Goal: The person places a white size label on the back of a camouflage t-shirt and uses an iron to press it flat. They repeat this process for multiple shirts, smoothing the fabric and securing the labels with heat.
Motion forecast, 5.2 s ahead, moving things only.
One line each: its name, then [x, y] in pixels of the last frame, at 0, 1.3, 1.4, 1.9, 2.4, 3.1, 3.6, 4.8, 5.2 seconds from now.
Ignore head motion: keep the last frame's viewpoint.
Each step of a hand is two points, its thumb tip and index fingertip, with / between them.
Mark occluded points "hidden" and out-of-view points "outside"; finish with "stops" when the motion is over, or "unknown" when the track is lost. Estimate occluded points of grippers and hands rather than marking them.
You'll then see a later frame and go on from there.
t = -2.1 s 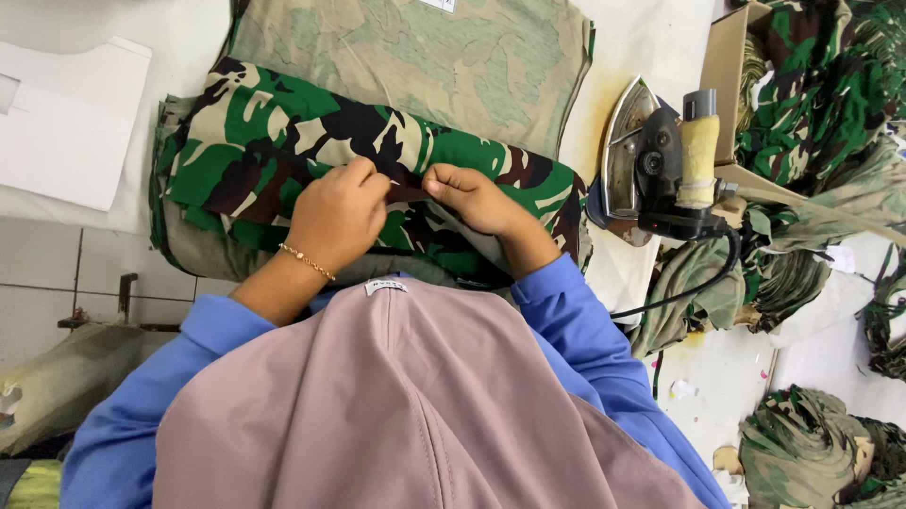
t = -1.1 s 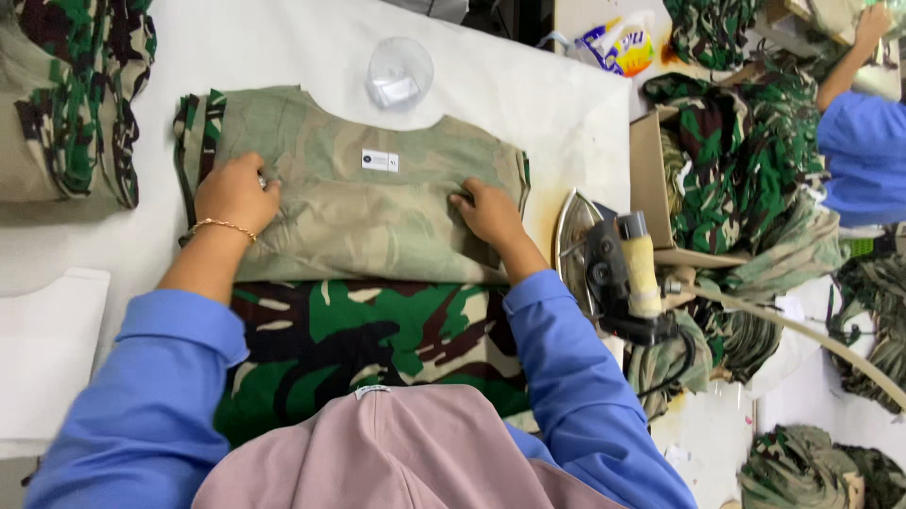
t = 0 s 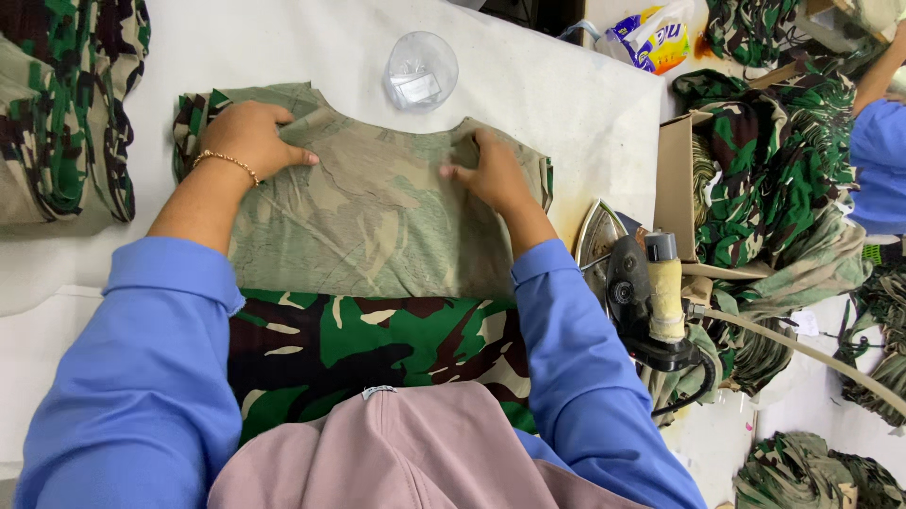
bunch of white size labels: hidden [238, 105] [247, 119] [293, 192] [344, 273] [385, 403] [370, 367] [346, 162] [332, 164]
white size label: hidden hidden hidden hidden hidden hidden [413, 371] [391, 164] [391, 168]
left hand: [312, 158]/[288, 127] [244, 105]/[229, 86] [284, 132]/[295, 133] [320, 180]/[332, 174] [338, 246]/[369, 225] [356, 369]/[393, 333] [401, 365]/[396, 355] [365, 182]/[359, 150] [372, 187]/[369, 157]
right hand: [436, 168]/[465, 144] [504, 152]/[512, 127] [475, 167]/[461, 153] [423, 235]/[409, 206] [419, 278]/[416, 266] [396, 413]/[415, 376] [424, 375]/[427, 353] [400, 178]/[401, 151] [399, 185]/[401, 156]

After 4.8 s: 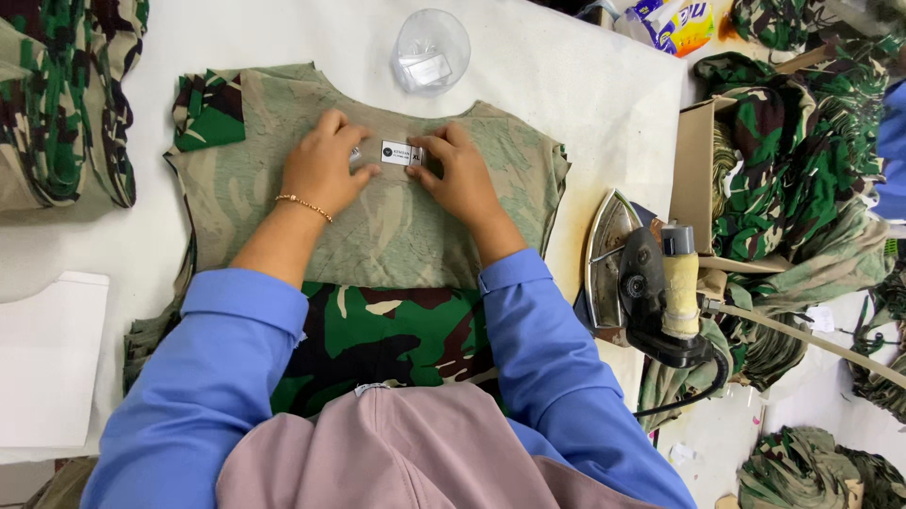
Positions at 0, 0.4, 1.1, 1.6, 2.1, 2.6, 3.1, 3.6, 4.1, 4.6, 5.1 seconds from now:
steam iron with taped handle: [646, 279] [646, 279] [646, 279] [619, 276] [444, 170] [609, 259] [652, 295] stops
camouflage t-shirt panel: [382, 335] [382, 335] [382, 335] [382, 335] [382, 335] [382, 335] [382, 335] [382, 335] [388, 341] [390, 318] [386, 346]
bunch of white size labels: [354, 153] [340, 154] [309, 158] [251, 336] [264, 353] [283, 380] [314, 386] [93, 430] [173, 376] [119, 406] [80, 416]
left hand: [373, 173]/[368, 139] [381, 178]/[378, 147] [339, 162]/[330, 130] [249, 322]/[263, 274] [266, 334]/[279, 291] [317, 368]/[322, 352] [327, 378]/[332, 356] [129, 411]/[128, 392] [195, 378]/[198, 356] [155, 398]/[166, 387] [120, 399]/[130, 388]
right hand: [410, 169]/[410, 141] [409, 176]/[410, 146] [545, 185]/[571, 155] [635, 249]/[652, 265] [404, 119]/[452, 125] [611, 195]/[639, 218] [595, 276]/[622, 259] [248, 385]/[265, 377] [247, 426]/[241, 406] [401, 291]/[411, 281] [253, 448]/[283, 425]

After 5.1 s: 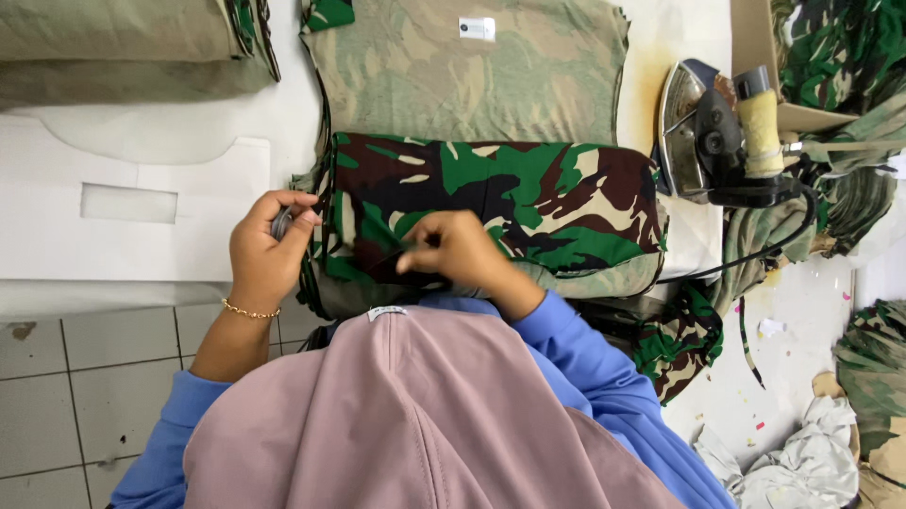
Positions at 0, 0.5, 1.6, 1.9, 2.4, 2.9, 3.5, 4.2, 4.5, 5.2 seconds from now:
camouflage t-shirt panel: [484, 205] [491, 211] [463, 147] [467, 77] [460, 82] [460, 77] stops
bunch of white size labels: [283, 222] [377, 238] [364, 125] [359, 81] [351, 7] outside [426, 105] [427, 31] [434, 63] [447, 129]
left hand: [306, 212]/[313, 202] [404, 256]/[406, 198] [379, 132]/[364, 125] outside [394, 24]/[356, 2] outside [419, 109]/[420, 97] [429, 18]/[431, 11] [451, 53]/[455, 24] [441, 134]/[459, 122]
right hand: [399, 267]/[418, 252] [417, 237]/[421, 220] [564, 143]/[573, 132] [599, 9]/outside [545, 27]/[554, 1] outside [502, 112]/[496, 112] [479, 103]/[469, 62] [543, 53]/[537, 9] [512, 125]/[497, 106]

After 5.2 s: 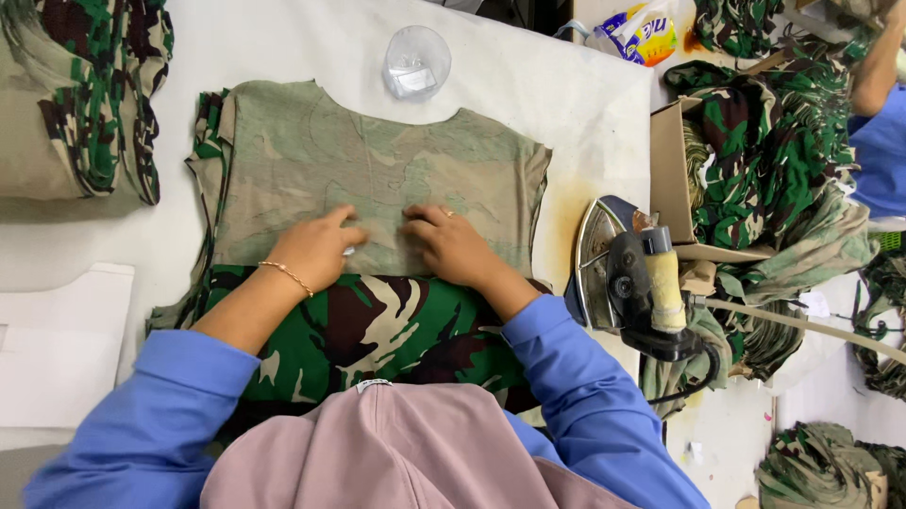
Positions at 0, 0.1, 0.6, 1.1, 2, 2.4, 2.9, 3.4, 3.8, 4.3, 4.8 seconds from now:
steam iron with taped handle: [631, 279] [631, 279] [631, 279] [631, 279] [631, 279] [631, 279] [631, 279] [623, 270] [469, 187] [469, 182] [622, 277]
bunch of white size labels: [348, 250] [346, 247] [371, 345] [366, 317] [362, 159] [363, 158] [359, 155] [319, 215] [280, 274] [285, 277] [293, 270]
white size label: hidden hidden [375, 315] [407, 314] [389, 164] [392, 161] [391, 159] stops
left hand: [341, 256]/[363, 243] [363, 256]/[370, 235] [364, 325]/[391, 277] [398, 321]/[394, 301] [373, 173]/[371, 150] [371, 170]/[370, 144] [369, 168]/[367, 144] [259, 242]/[270, 223] [291, 255]/[302, 239] [292, 257]/[303, 248] [295, 265]/[303, 251]
right hand: [418, 251]/[403, 232] [421, 261]/[405, 239] [384, 362]/[386, 331] [415, 321]/[412, 315] [400, 175]/[403, 149] [401, 170]/[406, 147] [398, 168]/[409, 146] [618, 246]/[639, 249] [435, 166]/[467, 142] [435, 146]/[471, 138] [627, 245]/[645, 258]

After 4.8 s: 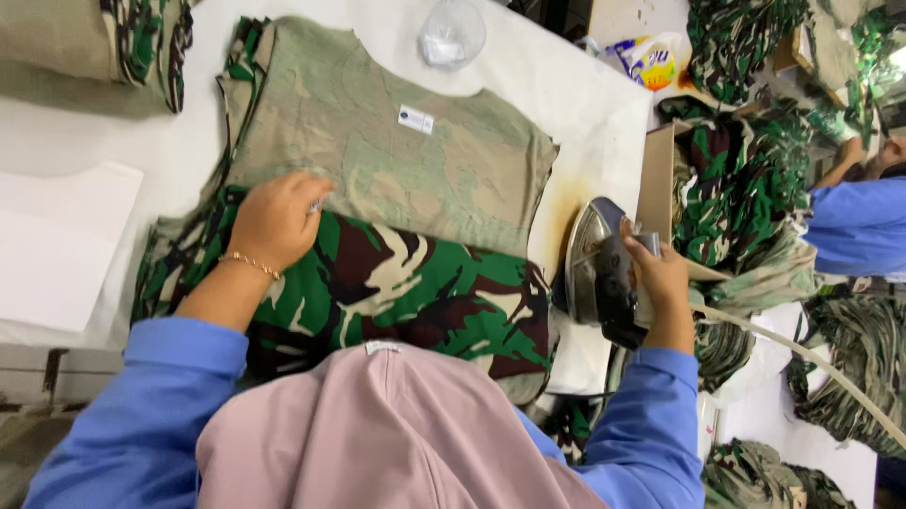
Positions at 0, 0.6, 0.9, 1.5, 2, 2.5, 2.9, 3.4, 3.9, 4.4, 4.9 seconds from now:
camouflage t-shirt panel: [382, 290] [382, 290] [371, 275] [384, 277] [387, 271] [393, 181] [396, 166] [394, 161] [400, 159] stops
bunch of white size labels: [314, 206] [354, 318] [384, 328] [357, 310] [255, 298] [308, 103] hidden hidden hidden hidden hidden
left hand: [318, 202]/[328, 190] [371, 323]/[374, 308] [396, 336]/[391, 314] [394, 323]/[355, 314] [254, 307]/[261, 297] [317, 102]/[304, 102] [317, 44]/[304, 39] [351, 91]/[329, 61] [330, 47]/[321, 51] [374, 163]/[377, 158] [389, 124]/[402, 103]
right hand: [621, 241]/[634, 256] [390, 327]/[402, 323] [410, 301]/[413, 311] [412, 305]/[417, 316] [514, 349]/[504, 331] [494, 162]/[497, 157] [503, 116]/[508, 116] [502, 113]/[506, 110] [516, 99]/[518, 98] [398, 148]/[398, 105] [390, 185]/[401, 122]

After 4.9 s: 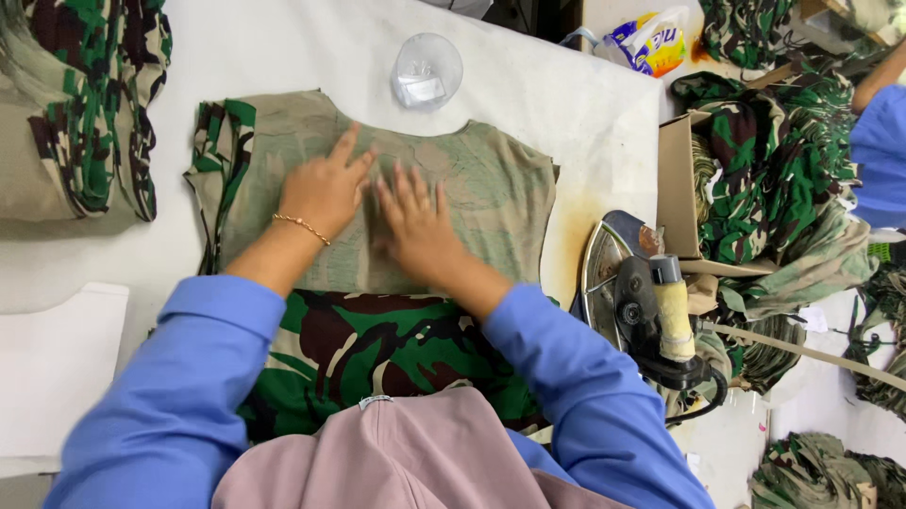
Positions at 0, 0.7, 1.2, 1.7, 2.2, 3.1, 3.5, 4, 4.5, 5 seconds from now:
bunch of white size labels: hidden hidden [375, 372] [385, 395] [370, 368] [358, 164] [369, 174] stops
white size label: hidden hidden hidden [391, 392] [423, 365] [396, 174] stops
left hand: [365, 184]/[375, 158] [372, 194]/[370, 164] [367, 315]/[406, 308] [372, 338]/[417, 323] [357, 317]/[396, 322] [370, 174]/[363, 158] [378, 180]/[375, 155] [388, 188]/[385, 157] [386, 187]/[379, 156] [385, 183]/[377, 148]
right hand: [376, 245]/[377, 180] [448, 165]/[461, 122] [376, 390]/[375, 354] [385, 406]/[388, 373] [433, 361]/[433, 350] [393, 157]/[369, 142] [407, 176]/[404, 155] [410, 171]/[395, 157] [404, 177]/[396, 159] [413, 183]/[408, 167]

